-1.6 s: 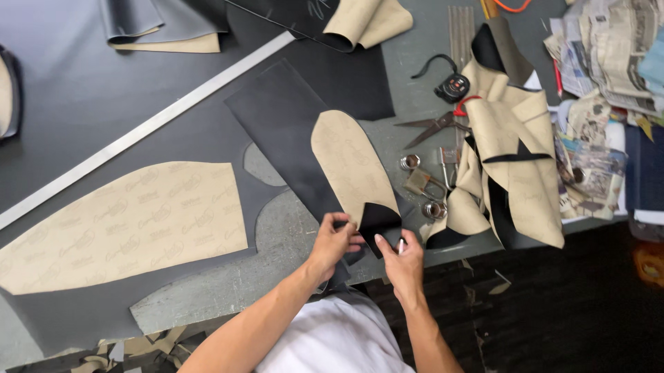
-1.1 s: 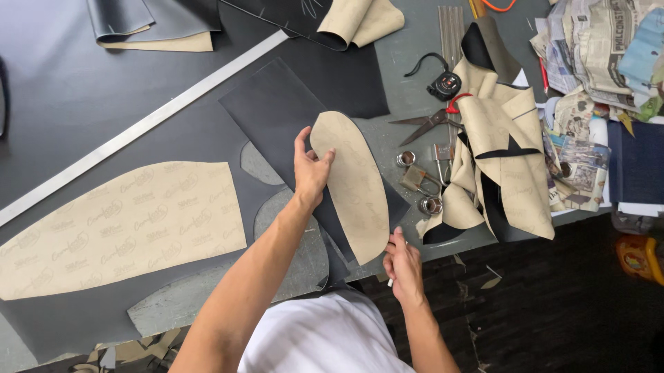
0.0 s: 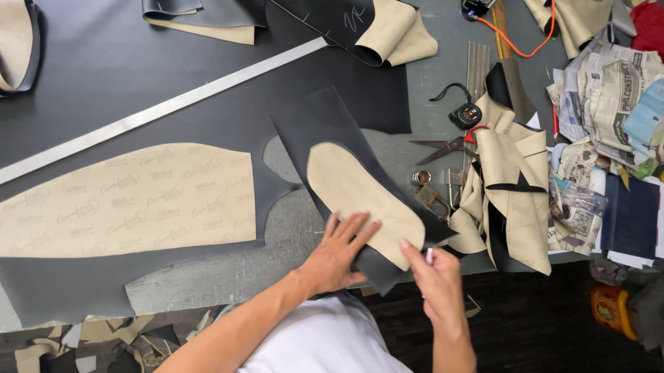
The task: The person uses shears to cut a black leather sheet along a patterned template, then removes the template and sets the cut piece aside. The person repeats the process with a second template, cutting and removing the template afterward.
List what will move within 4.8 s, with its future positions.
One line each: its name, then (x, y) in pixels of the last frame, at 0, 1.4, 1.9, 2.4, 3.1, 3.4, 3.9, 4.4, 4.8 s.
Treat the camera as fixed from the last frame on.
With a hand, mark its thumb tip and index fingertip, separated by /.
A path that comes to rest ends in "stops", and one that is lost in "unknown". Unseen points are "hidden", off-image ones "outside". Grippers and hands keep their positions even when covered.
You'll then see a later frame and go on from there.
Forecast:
small black leather piece with beige backing: (332, 140) (363, 202) stops
large beige patterned template: (140, 202) (139, 206) (149, 205) (138, 207) (138, 208) (135, 147) (111, 213) (117, 210) (117, 212)
white marking pencil: (430, 256) (452, 224) (431, 197) (426, 193) (419, 195) (308, 204) (260, 171) (287, 168) (285, 174)
left hand: (362, 280)/(375, 224) (219, 232)/(192, 212) (220, 239)/(193, 219) (212, 241)/(187, 220) (214, 167)/(216, 151) outside (20, 274)/(26, 282) (48, 267)/(49, 283) (57, 272)/(1, 284)
right hand: (404, 242)/(416, 265) (430, 217)/(436, 212) (413, 208)/(416, 164) (411, 205)/(415, 169) (402, 191)/(421, 159) (287, 216)/(293, 167) (241, 177)/(247, 169) (270, 182)/(272, 180) (271, 182)/(276, 179)

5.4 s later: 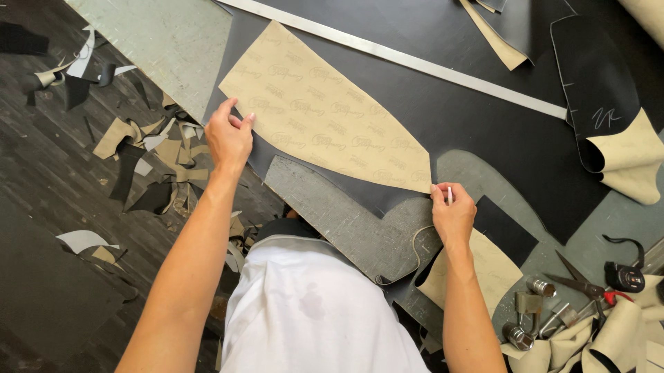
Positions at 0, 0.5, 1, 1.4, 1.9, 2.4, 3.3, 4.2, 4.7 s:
white marking pencil: (450, 195) (447, 194) (447, 194) (446, 194) (445, 195) (446, 196) (530, 372) (548, 362) (464, 208)
long-shackle metal padlock: (529, 309) (529, 309) (529, 309) (529, 309) (529, 309) (529, 309) (529, 309) (530, 287) (331, 100)
chrome socket: (518, 336) (518, 336) (518, 336) (518, 336) (518, 336) (518, 336) (518, 336) (529, 340) (447, 197)
left hand: (255, 115)/(236, 96) (264, 132)/(248, 107) (263, 134)/(246, 109) (261, 134)/(244, 110) (262, 133)/(246, 109) (264, 133)/(246, 108) (512, 301)/(537, 287) (512, 289)/(541, 268) (329, 116)/(328, 84)
right hand: (434, 186)/(438, 188) (427, 187)/(434, 188) (426, 187)/(433, 187) (425, 188)/(432, 188) (426, 188)/(432, 188) (426, 188)/(431, 188) (523, 352)/(536, 355) (522, 337)/(549, 336) (436, 195)/(460, 178)

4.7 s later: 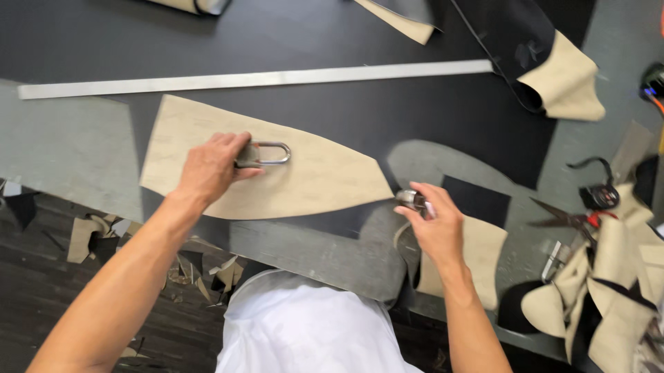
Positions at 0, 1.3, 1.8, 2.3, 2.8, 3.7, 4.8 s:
white marking pencil: (430, 210) (474, 171) stops
long-shackle metal padlock: (259, 154) (268, 144) stops
chrome socket: (411, 200) (343, 171) (343, 171) (343, 171) (349, 170) hidden (364, 167)
long metal ruler: (257, 79) (333, 65) (331, 37) (463, 59) stops
red and black handled shears: (577, 221) (573, 222) (571, 220) (620, 191) (465, 213) (426, 245) (421, 236)
left hand: (263, 173)/(248, 142) (235, 79)/(235, 64) (236, 36)/(228, 23) (362, 139)/(354, 123) (373, 169)/(366, 147) (390, 185)/(385, 154) (387, 187)/(384, 154)
right hand: (398, 210)/(413, 184) (583, 239)/(596, 218) (586, 224)/(594, 205) (611, 200)/(615, 192) (507, 227)/(495, 198) (437, 277)/(432, 264) (426, 265)/(425, 257)

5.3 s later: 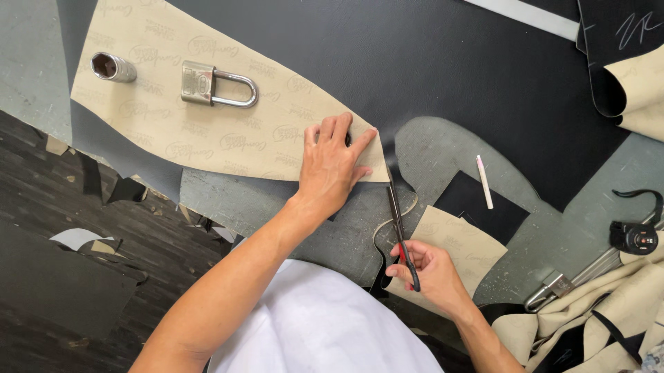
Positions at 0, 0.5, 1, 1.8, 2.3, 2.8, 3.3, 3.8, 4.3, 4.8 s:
chrome socket: (348, 138) (347, 138) (346, 137) (341, 138) (345, 151) stops
red and black handled shears: (398, 228) (397, 215) (398, 208) (400, 195) (431, 173) (435, 166) (454, 190) (442, 183) (442, 186) (428, 186)
left hand: (368, 172)/(374, 130) (361, 165)/(365, 132) (360, 163)/(367, 132) (357, 157)/(334, 112) (359, 156)/(346, 127) (362, 160)/(345, 117) (352, 196)/(351, 176) (350, 194)/(360, 166) (350, 194)/(357, 169) (332, 205)/(331, 192)
right hand: (388, 268)/(392, 257) (382, 258)/(390, 246) (381, 249)/(390, 238) (388, 236)/(394, 223) (442, 216)/(437, 199) (446, 206)/(443, 190) (483, 226)/(468, 207) (469, 219)/(457, 198) (467, 221)/(460, 202) (452, 221)/(448, 201)

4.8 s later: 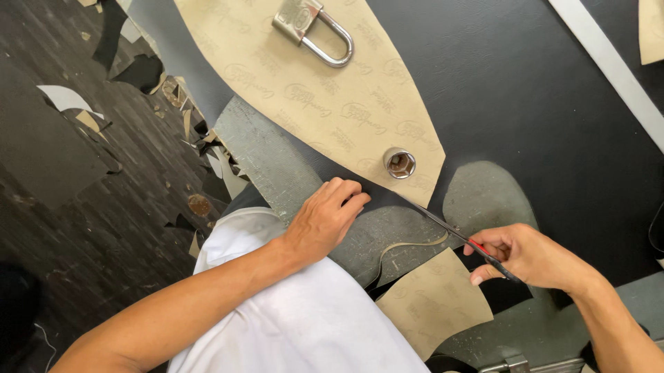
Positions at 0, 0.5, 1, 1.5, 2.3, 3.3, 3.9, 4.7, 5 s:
red and black handled shears: (454, 234) (442, 225) (427, 215) (410, 207) (382, 198) (336, 174) (302, 155) (258, 140) (242, 132)
black leather offcut strip: (358, 184) (357, 193) (359, 195) (349, 192) (331, 181) (319, 186) (304, 189) (283, 201) (267, 165)
left hand: (358, 210)/(365, 198) (357, 220)/(357, 206) (356, 217)/(353, 207) (352, 219)/(350, 211) (346, 220)/(345, 213) (323, 234)/(323, 229) (306, 244)/(307, 240) (291, 261)/(290, 261) (278, 264)/(276, 263)
right hand: (464, 280)/(465, 256) (452, 272)/(455, 250) (441, 265)/(445, 242) (422, 258)/(427, 233) (391, 247)/(399, 228) (340, 229)/(355, 209) (302, 208)/(321, 190) (254, 187)/(271, 175) (230, 181)/(251, 171)

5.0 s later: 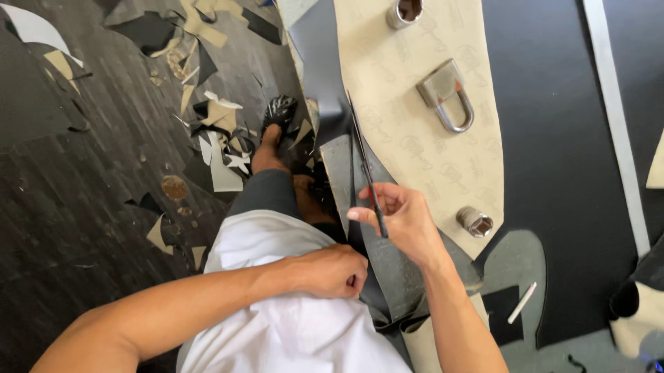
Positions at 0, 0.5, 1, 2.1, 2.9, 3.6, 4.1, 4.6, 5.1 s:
red and black handled shears: (366, 174) (352, 149) (336, 121) (315, 94) (217, 51) outside outside outside outside
black leather offcut strip: (351, 197) (323, 132) (313, 129) (276, 104) hidden hidden hidden hidden hidden
left hand: (352, 293)/(350, 292) (338, 290)/(335, 289) (317, 278)/(318, 279) (274, 205)/(273, 199) outside outside outside outside outside
right hand: (350, 218)/(362, 209) (332, 184)/(347, 177) (312, 154)/(328, 153) (279, 117)/(306, 131) (152, 52)/(168, 58) outside outside outside outside

